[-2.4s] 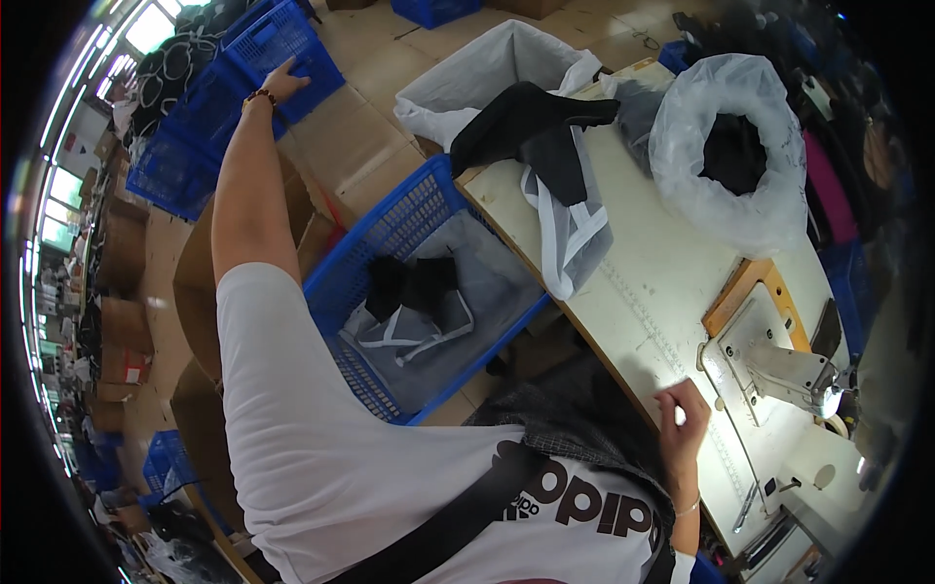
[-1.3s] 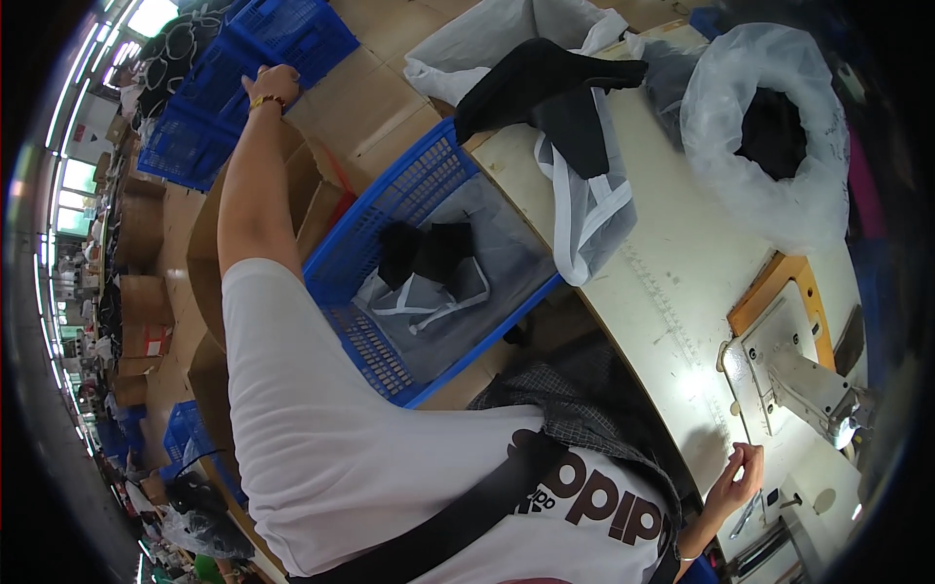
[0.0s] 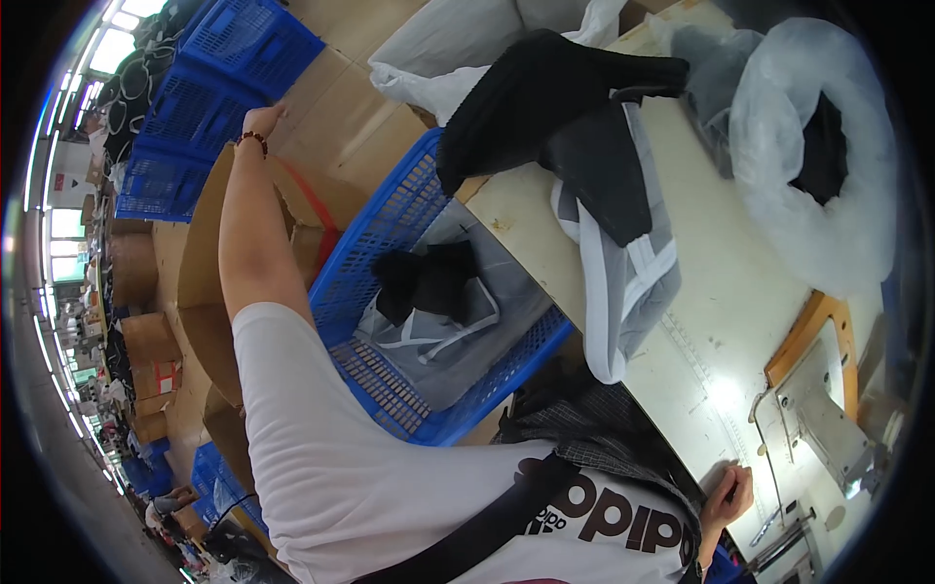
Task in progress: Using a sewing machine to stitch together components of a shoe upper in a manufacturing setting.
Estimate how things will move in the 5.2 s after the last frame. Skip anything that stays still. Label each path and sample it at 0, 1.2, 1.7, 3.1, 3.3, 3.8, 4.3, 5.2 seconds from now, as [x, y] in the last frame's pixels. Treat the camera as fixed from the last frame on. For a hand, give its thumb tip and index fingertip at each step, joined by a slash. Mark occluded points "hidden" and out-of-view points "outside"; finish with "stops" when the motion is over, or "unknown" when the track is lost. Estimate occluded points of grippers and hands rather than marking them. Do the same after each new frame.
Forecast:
black shoe upper with grey and white lining: [584, 153] [755, 514] [776, 532] [800, 494] [802, 498] [793, 493] [800, 511] [813, 509]
black fabric panel with grey strip: hidden hidden hidden hidden hidden [823, 139] [804, 149] [849, 409]
left hand: [283, 97]/[281, 104] [774, 516]/[805, 496] [816, 486]/[823, 471] [829, 118]/[827, 115] [798, 133]/[791, 118] [824, 108]/[821, 91] [816, 99]/[814, 98] [891, 372]/[894, 349]
right hand: [734, 469]/[730, 472] [750, 561]/[788, 564] [807, 559]/[827, 534] [840, 477]/[849, 470] [839, 481]/[847, 475] [838, 472]/[846, 464] [845, 482]/[861, 476] [796, 482]/[837, 453]

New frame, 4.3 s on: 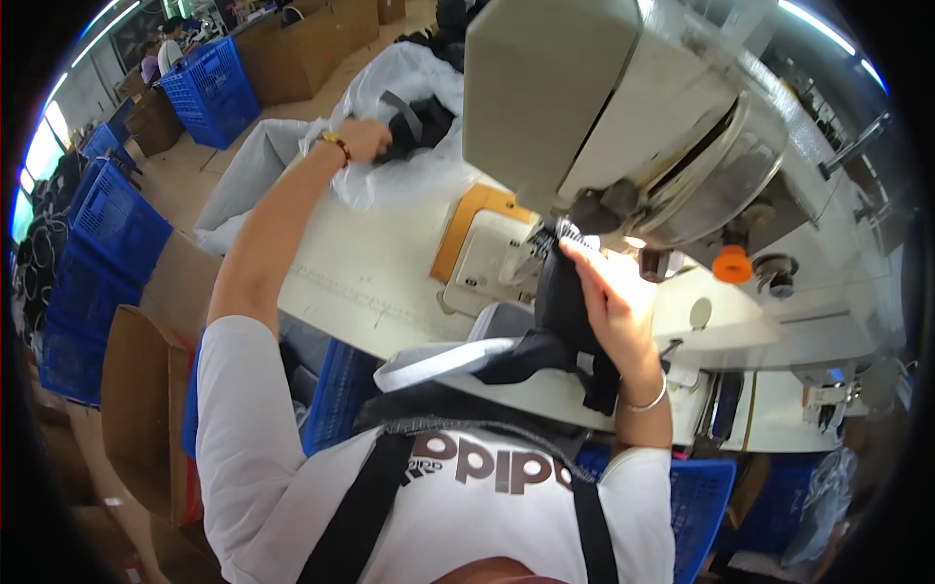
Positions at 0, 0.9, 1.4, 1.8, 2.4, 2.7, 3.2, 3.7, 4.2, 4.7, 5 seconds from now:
black shoe upper with grey and white lining: [560, 328] [557, 311] [557, 308] [557, 308] [570, 314] [571, 320] [562, 337] [557, 344] [553, 365] stops
black fabric panel with grey strip: [397, 142] [416, 216] [471, 291] [507, 373] [519, 279] [523, 278] [517, 306] [515, 303] [519, 312] [525, 308] [526, 305]
left hand: [381, 111]/[387, 109] [394, 167]/[402, 158] [416, 125]/[416, 83] [471, 370]/[490, 354] [513, 288]/[525, 280] [503, 327]/[524, 332] [509, 292]/[524, 287] [503, 282]/[522, 268] [506, 281]/[519, 271] [510, 281]/[528, 268] [510, 272]/[524, 262]
right hand: [582, 266]/[570, 238] [473, 301]/[483, 250] [501, 304]/[507, 288] [510, 349]/[481, 326] [577, 292]/[582, 256] [593, 290]/[572, 271] [586, 294]/[581, 282] [577, 312]/[584, 303] [584, 307]/[579, 291] [571, 323]/[578, 307] [574, 329]/[586, 325]

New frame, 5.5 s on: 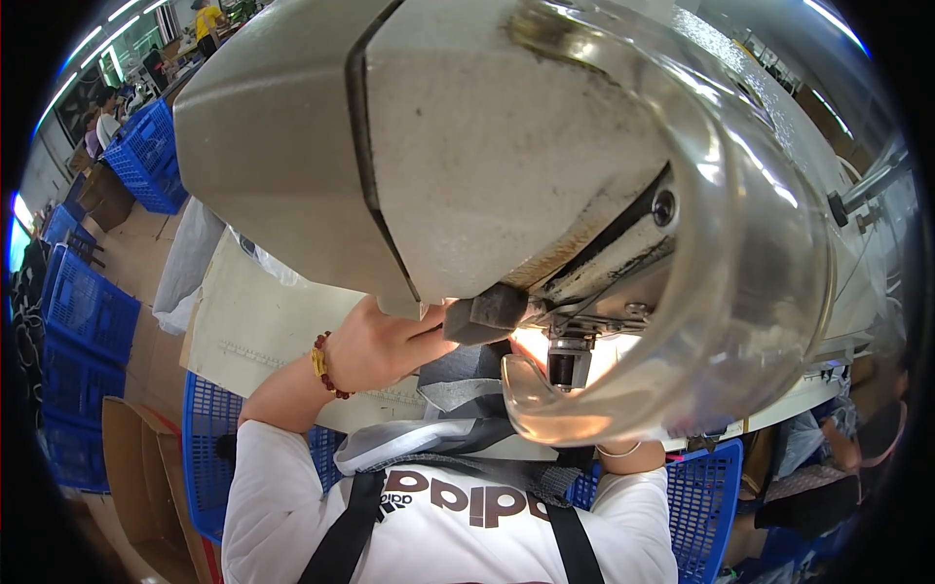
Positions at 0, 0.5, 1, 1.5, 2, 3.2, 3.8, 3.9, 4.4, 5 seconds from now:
black shoe upper with grey and white lining: [485, 416] [463, 421] [506, 413] [490, 403] [497, 381] [486, 387] [474, 379] [475, 376] [464, 380] [488, 378]
black fabric panel with grey strip: [460, 372] [448, 372] [458, 370] [457, 359] [450, 323] [437, 381] [399, 354] [410, 376] [383, 353] [440, 406]
left hand: [443, 345]/[453, 325] [426, 324]/[450, 314] [438, 335]/[448, 328] [446, 326]/[449, 322] [444, 375]/[446, 369] [446, 349]/[449, 341] [427, 309]/[433, 310] [428, 338]/[444, 330] [417, 337]/[439, 313] [448, 375]/[448, 372]
right hand: [529, 380]/[534, 379] [521, 396]/[520, 380] [523, 375]/[527, 368] [489, 430]/[505, 347] [514, 371]/[511, 355] [521, 345]/[530, 341] [510, 352]/[494, 321] [510, 349]/[496, 319] [500, 371]/[506, 361] [503, 343]/[497, 313]

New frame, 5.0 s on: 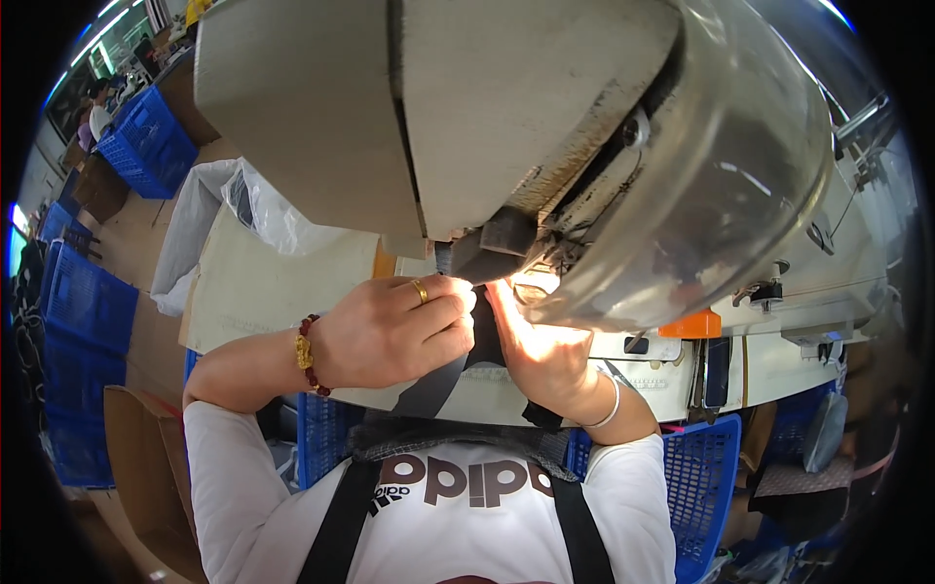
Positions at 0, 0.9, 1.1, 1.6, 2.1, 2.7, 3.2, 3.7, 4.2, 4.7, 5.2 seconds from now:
black shoe upper with grey and white lining: [489, 336] [570, 309] [576, 298] [588, 278] [554, 295] [583, 326] [589, 349] [586, 357] [585, 313] [547, 270] [558, 304]
black fabric panel with grey strip: [441, 365] [443, 287] [434, 286] [477, 281] [448, 303] [460, 335] [423, 327] [430, 335] [394, 331] [381, 288] [438, 285]
left hand: [449, 333]/[449, 329] [469, 309]/[462, 290] [476, 296]/[479, 282] [529, 345]/[525, 312] [473, 310]/[479, 277] [437, 286]/[464, 277] [435, 285]/[444, 265] [429, 293]/[447, 278] [408, 277]/[422, 248] [400, 268]/[411, 244] [453, 298]/[469, 275]
right hand: [504, 302]/[498, 271] [482, 371]/[480, 323] [510, 333]/[500, 287] [510, 308]/[507, 287] [496, 317]/[491, 295] [486, 331]/[486, 298] [475, 326]/[471, 308] [481, 318]/[476, 294] [472, 304]/[475, 282] [445, 321]/[454, 287] [509, 328]/[517, 297]

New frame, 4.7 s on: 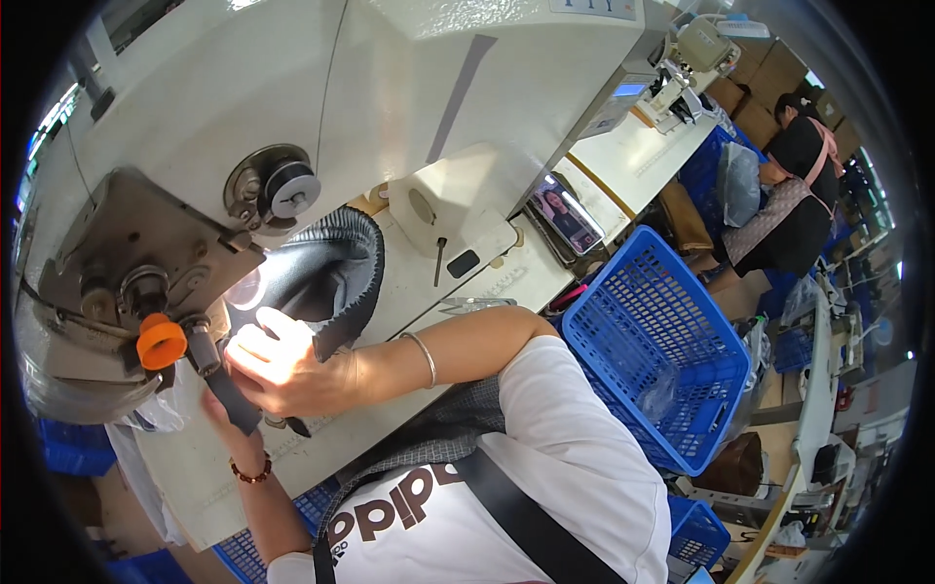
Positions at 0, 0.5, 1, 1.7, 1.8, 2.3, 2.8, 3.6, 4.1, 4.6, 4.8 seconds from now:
black shoe upper with grey and white lining: [314, 285] [322, 309] [317, 312] [314, 321] [315, 322] [293, 354] [296, 356] [302, 355] [294, 357] [304, 340] [340, 366]
black fabric panel with grey strip: [231, 397] [253, 365] [257, 370] [257, 371] [267, 382] [269, 391] [280, 395] [299, 388] [238, 397] [287, 395] [288, 393]
left hand: [228, 374]/[225, 350] [265, 366]/[264, 340] [241, 368]/[251, 345] [240, 369]/[229, 348] [240, 370]/[236, 350] [253, 368]/[244, 344] [260, 372]/[255, 344] [269, 356]/[266, 353] [240, 362]/[235, 344] [259, 366]/[260, 362] [260, 365]/[259, 357]
right hand: [266, 389]/[243, 365] [308, 356]/[290, 331] [305, 347]/[293, 344] [293, 356]/[265, 347] [296, 355]/[268, 345] [304, 349]/[252, 338] [301, 351]/[270, 346] [312, 339]/[287, 323] [321, 338]/[318, 332] [324, 319]/[314, 317] [324, 309]/[310, 307]

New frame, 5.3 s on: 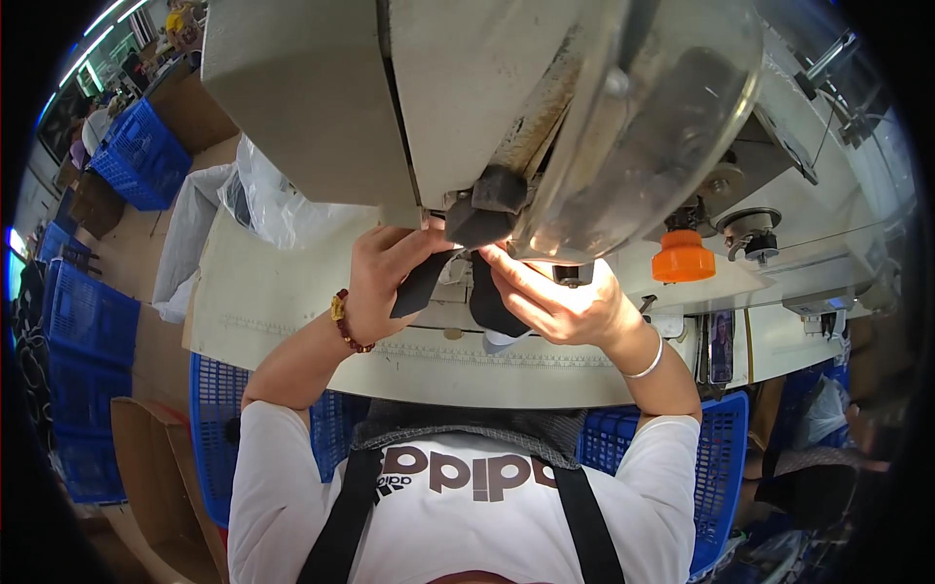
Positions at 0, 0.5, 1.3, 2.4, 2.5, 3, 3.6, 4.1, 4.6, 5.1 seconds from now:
black shoe upper with grey and white lining: [500, 299] [489, 309] [501, 312] [512, 301] [513, 294] [505, 274] [501, 268] [497, 271] [505, 294] [508, 286]
black fabric panel with grey strip: [421, 282] [429, 306] [453, 320] [459, 297] [458, 297] [458, 285] [461, 286] [467, 271] [466, 274] [469, 288]
left hand: [445, 273]/[451, 236] [428, 270]/[445, 255] [453, 289]/[463, 278] [451, 271]/[458, 269] [444, 268]/[457, 266] [448, 260]/[466, 250] [444, 289]/[447, 280] [450, 300]/[450, 295] [453, 315]/[458, 308] [455, 293]/[458, 281]
right hand: [523, 281]/[512, 275] [514, 293]/[498, 281] [511, 301]/[490, 268] [560, 279]/[559, 235] [563, 275]/[563, 233] [533, 272]/[523, 255] [494, 309]/[497, 304] [494, 310]/[502, 307] [529, 277]/[508, 261] [541, 268]/[528, 250]

